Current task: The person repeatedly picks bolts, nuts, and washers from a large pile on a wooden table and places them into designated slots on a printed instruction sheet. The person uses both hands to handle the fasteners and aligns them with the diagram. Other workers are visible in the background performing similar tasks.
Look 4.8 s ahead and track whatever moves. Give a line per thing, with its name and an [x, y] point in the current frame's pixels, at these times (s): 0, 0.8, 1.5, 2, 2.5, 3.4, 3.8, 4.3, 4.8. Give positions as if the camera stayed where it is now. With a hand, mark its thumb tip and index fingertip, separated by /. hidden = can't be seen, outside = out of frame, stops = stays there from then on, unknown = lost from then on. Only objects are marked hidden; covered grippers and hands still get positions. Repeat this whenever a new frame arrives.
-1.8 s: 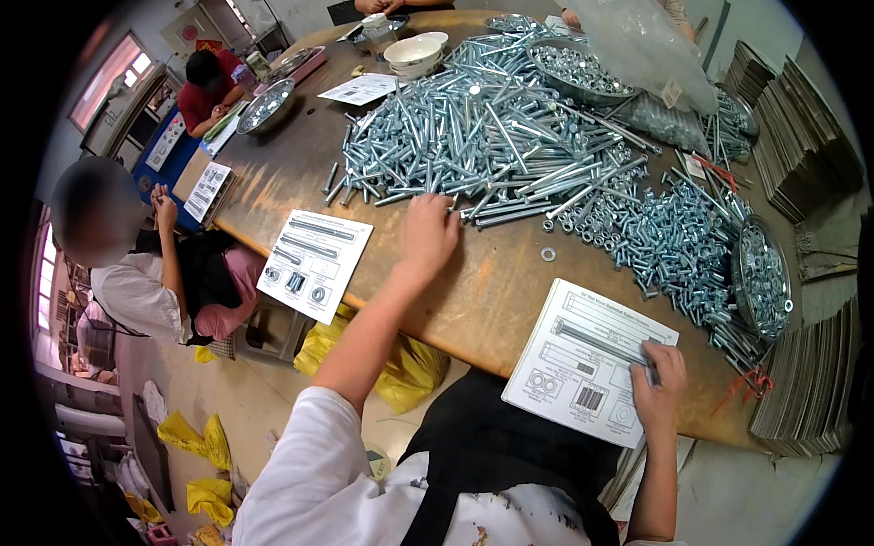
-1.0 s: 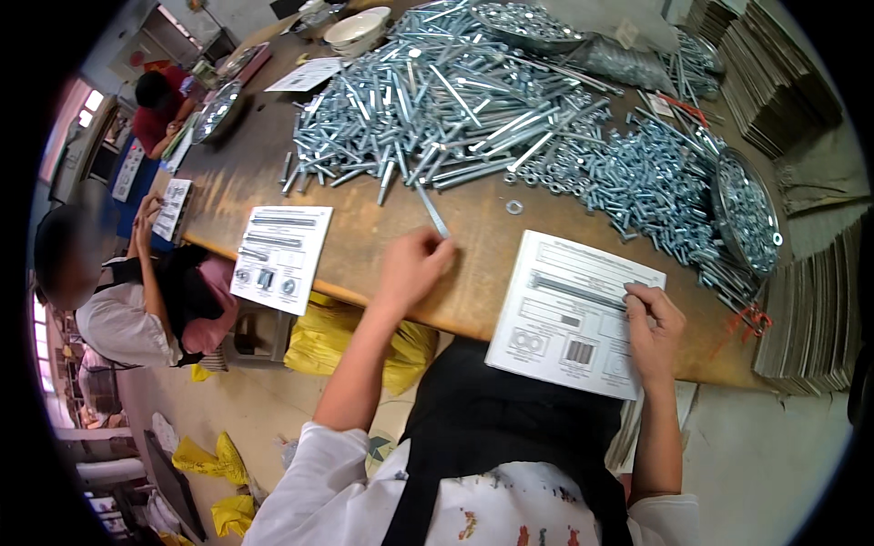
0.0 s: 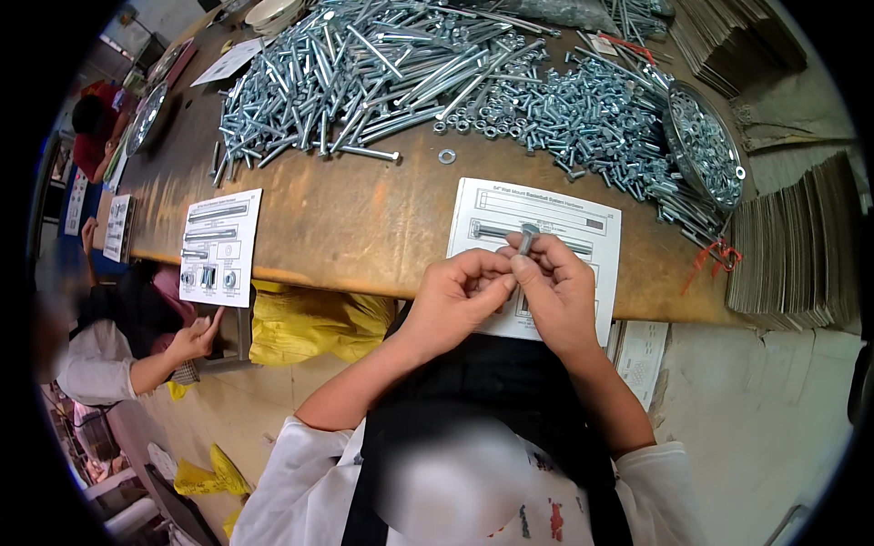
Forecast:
short thick steel bolt: [524, 250] [496, 264] stops
long steel bolt: hidden hidden [694, 240] [574, 199] [543, 216] stops
small steel bolt: hidden hidden hidden hidden hidden hidden [574, 277] [543, 304] [543, 304]
small steel bolt: hidden hidden hidden hidden hidden hidden [543, 267] [534, 303] [534, 303]
left hand: [510, 283]/[516, 273] [463, 274]/[467, 254] [443, 221]/[449, 222] [466, 185]/[474, 174] [477, 212]/[478, 196] [546, 167]/[552, 167] [542, 274]/[539, 264] [532, 160]/[532, 150] [509, 296]/[517, 288]
right hand: [515, 263]/[509, 246] [532, 281]/[534, 270] [698, 244]/[698, 241] [608, 201]/[609, 195] [595, 238]/[596, 223] [578, 179]/[579, 168] [579, 271]/[581, 270] [565, 183]/[570, 183] [553, 279]/[546, 266]

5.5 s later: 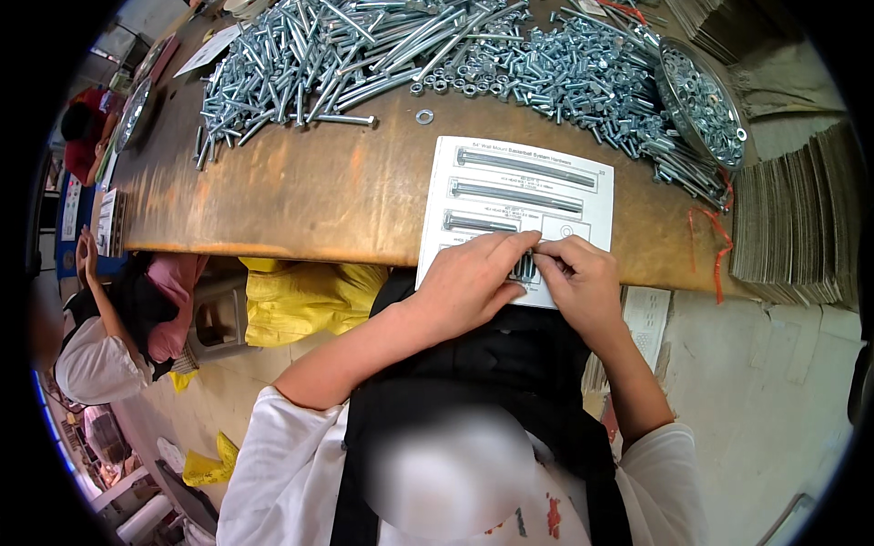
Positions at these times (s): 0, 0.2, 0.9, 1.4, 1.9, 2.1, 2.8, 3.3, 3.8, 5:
steel hex nut: hidden hidden [413, 100] [450, 261] hidden hidden hidden [445, 257] stops
steel hex nut: hidden hidden [424, 92] [477, 259] hidden hidden hidden hidden hidden [462, 262]
small stack of steel washers: hidden hidden hidden hidden hidden hidden [630, 149] [578, 220] [563, 207] [580, 325]
left hand: [517, 286]/[535, 238] [517, 287]/[534, 242] [413, 107]/[401, 100] [443, 274]/[442, 254] [439, 290]/[437, 254] [414, 261]/[414, 242] [549, 199]/[556, 190] [562, 196]/[586, 226] [545, 184]/[573, 217] [572, 301]/[585, 319]
right hand: [540, 258]/[540, 250] [537, 260]/[540, 255] [437, 89]/[440, 90] [481, 269]/[488, 254] [492, 246]/[502, 211] [696, 109]/[696, 109] [619, 166]/[634, 158] [696, 112]/[696, 105] [693, 103]/[696, 114] [573, 327]/[586, 291]

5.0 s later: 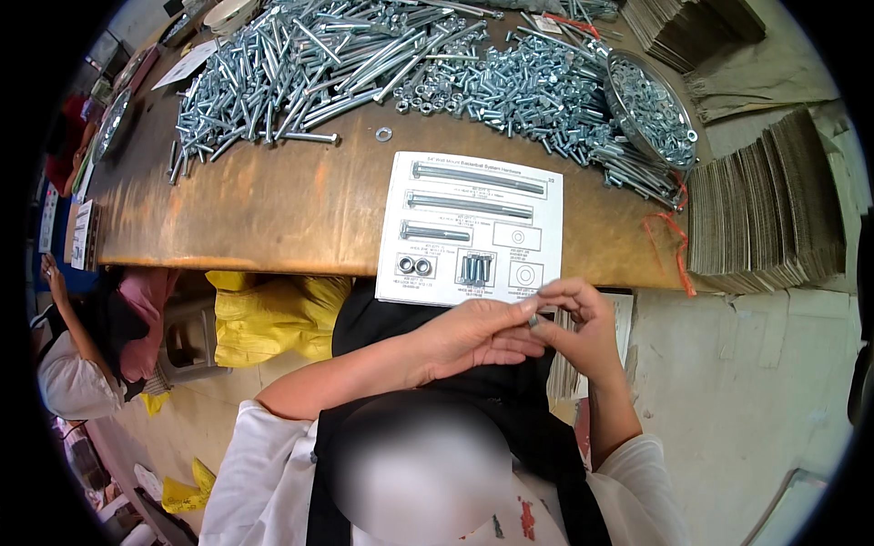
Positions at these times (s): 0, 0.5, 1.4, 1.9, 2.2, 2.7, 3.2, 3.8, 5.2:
printed hardware sheet: [471, 232] [471, 232] [471, 232] [469, 239] [391, 238] [224, 242] [188, 236] stops
medium-length steel bolt: [311, 138] [311, 138] [311, 138] [311, 138] [311, 138] [311, 138] [289, 139] [488, 116] [467, 211]
small stack of steel washers: [534, 319] [527, 273] [192, 263] stops
short thick steel bolt: hidden hidden hidden hidden hidden hidden hidden [282, 139] [425, 231]
left hand: [527, 300]/[542, 318] [513, 360]/[513, 356] [417, 266]/[408, 249] [376, 289]/[379, 288] [303, 290]/[306, 287] [179, 286]/[182, 283] [138, 288]/[146, 290] [294, 147]/[284, 139] [399, 247]/[400, 226]
right hand: [530, 326]/[541, 291] [531, 282]/[537, 265] [568, 191]/[565, 170] [566, 195]/[563, 185] [484, 178]/[482, 169] [284, 182]/[285, 178] [295, 151]/[302, 136] [463, 55]/[470, 46] [457, 247]/[454, 237]

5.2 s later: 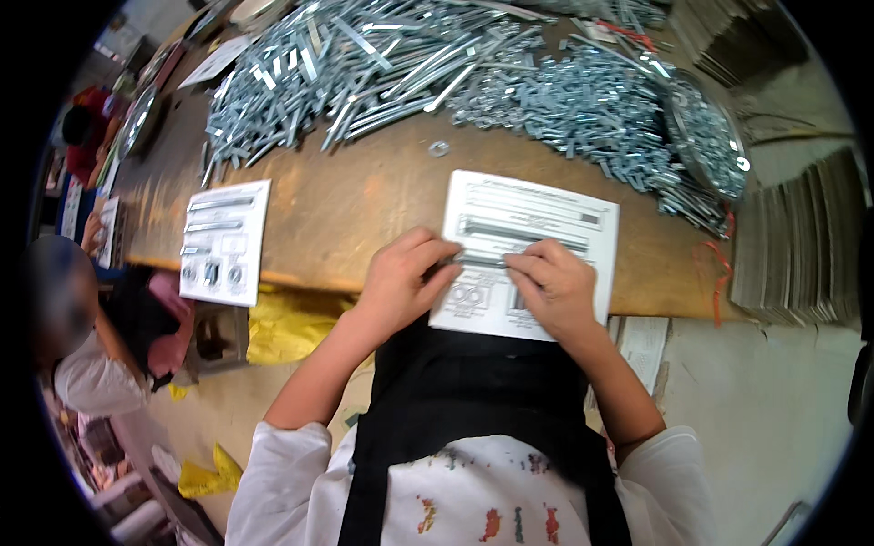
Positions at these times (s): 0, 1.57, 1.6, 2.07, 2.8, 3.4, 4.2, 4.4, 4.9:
left hand: [454, 270]/[456, 249] [466, 201]/[470, 189] [464, 201]/[468, 190] [447, 206]/[450, 181] [400, 206]/[407, 195] [464, 205]/[465, 191] [448, 228]/[458, 215] [458, 235]/[463, 217] [452, 272]/[460, 250]
right hand: [513, 273]/[511, 263] [574, 210]/[576, 191] [580, 212]/[585, 190] [662, 236]/[678, 222] [582, 457]/[609, 418] [599, 223]/[598, 212] [581, 255]/[581, 241] [580, 249]/[578, 240] [528, 277]/[529, 261]

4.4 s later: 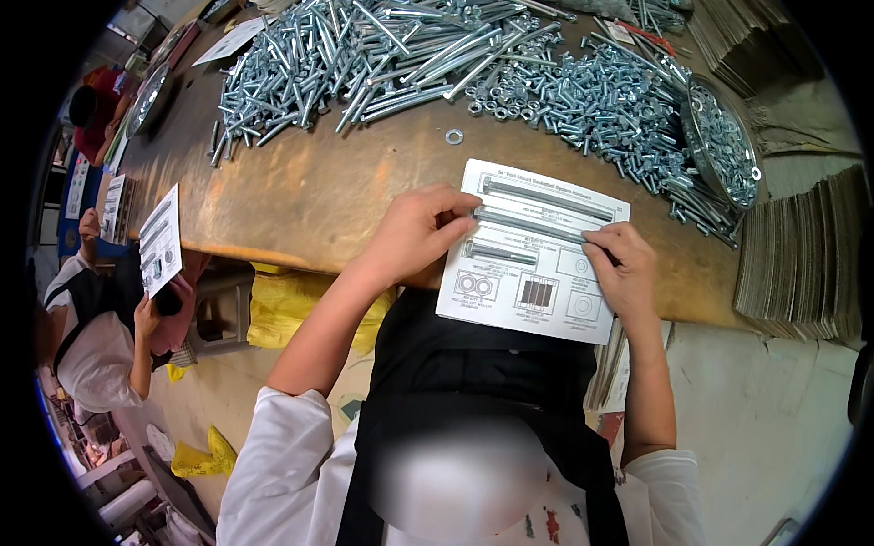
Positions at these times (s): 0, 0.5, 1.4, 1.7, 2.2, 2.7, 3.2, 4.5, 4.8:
steel hex nut: hidden hidden [472, 107] [472, 207] [465, 281] stops
steel hex nut: hidden hidden [490, 111] [509, 227] [487, 287] [482, 285] [482, 285] [482, 285] hidden
small steel bolt: hidden hidden hidden hidden hidden hidden [562, 137] [548, 295] [548, 295]
small steel bolt: hidden hidden hidden hidden hidden hidden [531, 122] [539, 294] [539, 294]
small steel bolt: hidden hidden hidden hidden hidden hidden hidden [584, 157] [559, 271]
left hand: [469, 224]/[475, 206] [461, 261]/[470, 239] [475, 113]/[467, 105] [466, 212]/[470, 204] [463, 293]/[470, 272] [529, 148]/[535, 133] [529, 134]/[523, 129] [567, 147]/[564, 141] [514, 286]/[527, 281]
right hand: [590, 247]/[589, 237] [537, 271]/[539, 255] [494, 116]/[505, 109] [515, 235]/[509, 221] [490, 297]/[491, 278] [583, 148]/[583, 136] [563, 149]/[564, 139] [590, 158]/[590, 150] [568, 266]/[564, 253]

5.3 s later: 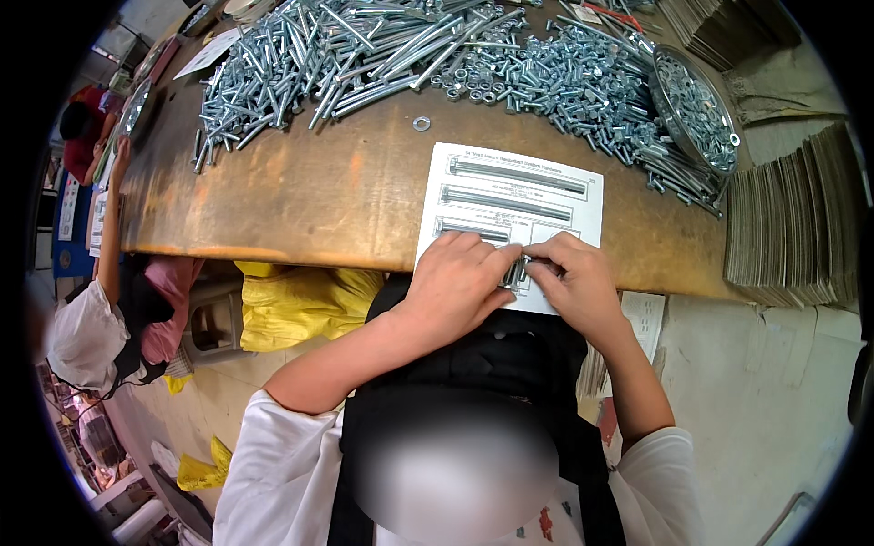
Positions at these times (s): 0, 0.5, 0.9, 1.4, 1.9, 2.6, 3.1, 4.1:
small stack of steel washers: hidden hidden hidden [679, 109] [647, 130] [594, 173] [552, 206] [580, 285]
left hand: [508, 294]/[512, 260] [506, 290]/[512, 256] [507, 298]/[512, 255] [498, 281]/[505, 256] [527, 178]/[545, 173] unknown
right hand: [535, 267]/[531, 254] [533, 264]/[529, 256] [542, 265]/[540, 254] [681, 111]/[687, 112] [649, 130]/[643, 124] [672, 108]/[675, 104] [613, 176]/[616, 164] [574, 296]/[585, 267]

